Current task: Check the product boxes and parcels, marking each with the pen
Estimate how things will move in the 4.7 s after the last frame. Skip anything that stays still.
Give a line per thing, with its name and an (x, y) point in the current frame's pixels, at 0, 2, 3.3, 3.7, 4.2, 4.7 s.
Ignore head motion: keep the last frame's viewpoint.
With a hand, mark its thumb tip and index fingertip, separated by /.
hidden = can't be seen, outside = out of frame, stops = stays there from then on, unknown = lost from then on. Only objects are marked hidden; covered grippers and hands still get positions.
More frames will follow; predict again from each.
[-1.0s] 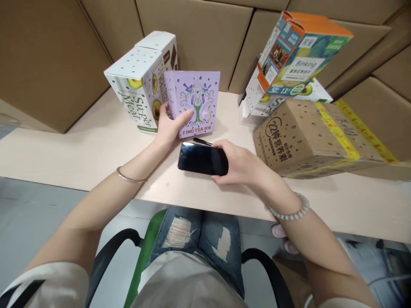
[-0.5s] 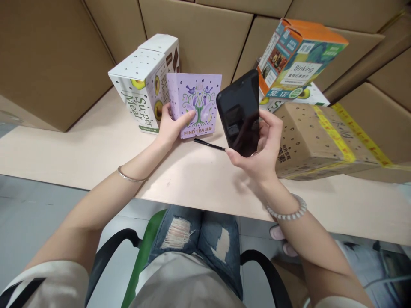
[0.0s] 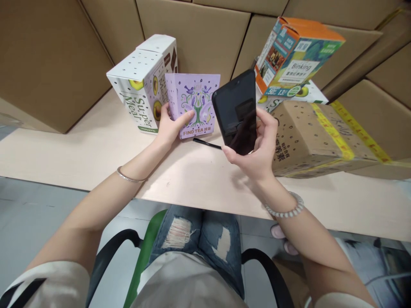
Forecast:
purple tea box: (194, 104) hidden (218, 73) stops
black smartphone: (236, 114) (198, 171) (204, 173) stops
black pen: (211, 145) (211, 145) (212, 146) (209, 147) (241, 149) (264, 142)
white avocado Super Meal box: (138, 92) (138, 92) (138, 92) (141, 93) (181, 108) (208, 117)
right hand: (219, 150)/(252, 107) (210, 185)/(199, 164) (220, 153)/(220, 146) (220, 151)/(219, 149) (223, 133)/(224, 126) (239, 122)/(223, 136)

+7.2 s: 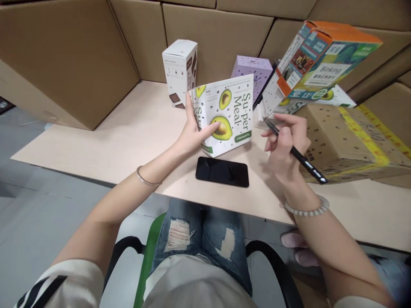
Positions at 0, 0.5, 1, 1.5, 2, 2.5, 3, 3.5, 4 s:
black smartphone: (222, 172) (222, 172) (222, 172) (222, 172) (222, 172) (222, 172) (220, 171) (221, 167) (262, 122)
black pen: (295, 151) (256, 125) (248, 141) (249, 137) (256, 133) (234, 150) (234, 157) stops
white avocado Super Meal box: (224, 115) (222, 113) (225, 112) (226, 113) (229, 112) (222, 109) stops
left hand: (217, 127)/(186, 88) (212, 114)/(187, 89) (210, 112)/(202, 107) (211, 115)/(207, 102) (213, 116)/(207, 99) (210, 113)/(202, 90) (207, 108)/(199, 91) (205, 109)/(197, 95) (206, 110)/(197, 96)
right hand: (281, 126)/(268, 115) (226, 107)/(224, 124) (206, 127)/(220, 131) (208, 124)/(220, 132) (210, 129)/(225, 136) (251, 152)/(246, 154) (229, 189)/(225, 167) (234, 181)/(224, 157) (245, 160)/(277, 113)

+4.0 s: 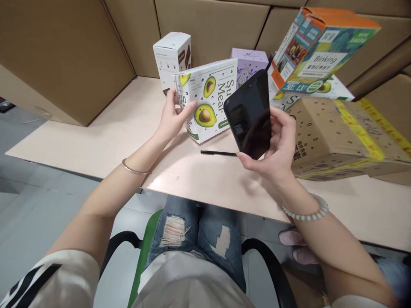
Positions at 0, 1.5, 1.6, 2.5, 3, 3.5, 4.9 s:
black smartphone: (249, 115) (202, 177) (201, 176) (205, 178) stops
white avocado Super Meal box: (209, 99) (229, 96) (235, 89) (250, 68) stops
white chocolate Super Meal box: (173, 58) (173, 58) (173, 58) (173, 58) (172, 66) (182, 64) (257, 129)
left hand: (195, 104)/(188, 90) (208, 114)/(202, 91) (214, 106)/(209, 85) (205, 84)/(197, 73) (181, 95)/(167, 88) (168, 93)/(173, 94) (214, 143)/(211, 106)
right hand: (233, 155)/(265, 106) (215, 191)/(200, 167) (212, 192)/(200, 166) (213, 170)/(210, 160) (239, 151)/(239, 156) (229, 144)/(232, 140) unknown

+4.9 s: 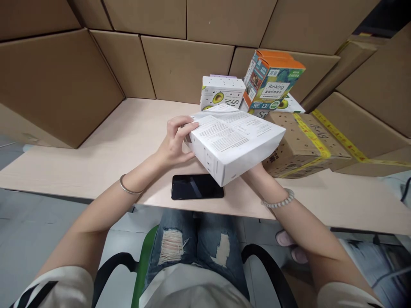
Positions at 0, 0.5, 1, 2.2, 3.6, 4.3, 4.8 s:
black pen: hidden hidden hidden (232, 136) (243, 180) (215, 161) (211, 158)
white chocolate Super Meal box: (232, 144) (205, 138) (211, 138) (181, 122) (203, 138) (196, 127) (191, 123)
left hand: (202, 155)/(196, 126) (195, 134)/(179, 118) unknown

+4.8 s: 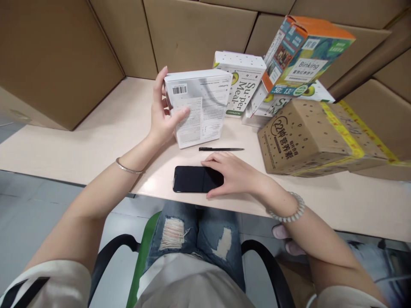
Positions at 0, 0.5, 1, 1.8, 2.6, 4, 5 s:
black smartphone: (198, 179) (202, 159) (251, 119) (228, 130) (199, 170) (206, 176) (206, 176)
white chocolate Super Meal box: (199, 107) (199, 107) (199, 108) (200, 106) hidden (248, 66) (248, 66)
brown parcel with yellow tape: (313, 137) (313, 137) (313, 137) (313, 137) (313, 137) (342, 159) (237, 131)
right hand: (204, 196)/(200, 169) (211, 173)/(207, 148) (228, 148)/(265, 116) (216, 162)/(242, 122) (207, 183)/(201, 163) outside/(384, 198) (249, 168)/(250, 145)

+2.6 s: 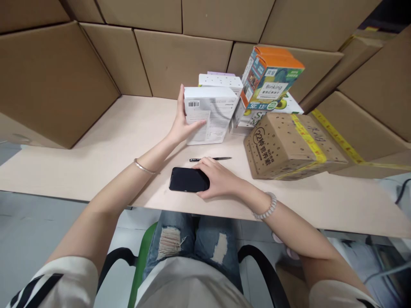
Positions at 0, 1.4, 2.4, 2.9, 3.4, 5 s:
brown parcel with yellow tape: (290, 146) (303, 164) (217, 146) (203, 142) (203, 133) (183, 133)
right hand: (199, 192)/(192, 173) (362, 195)/(346, 198) (228, 178)/(231, 157) (260, 124)/(226, 119) (214, 194)/(225, 140) (230, 136)/(219, 122)

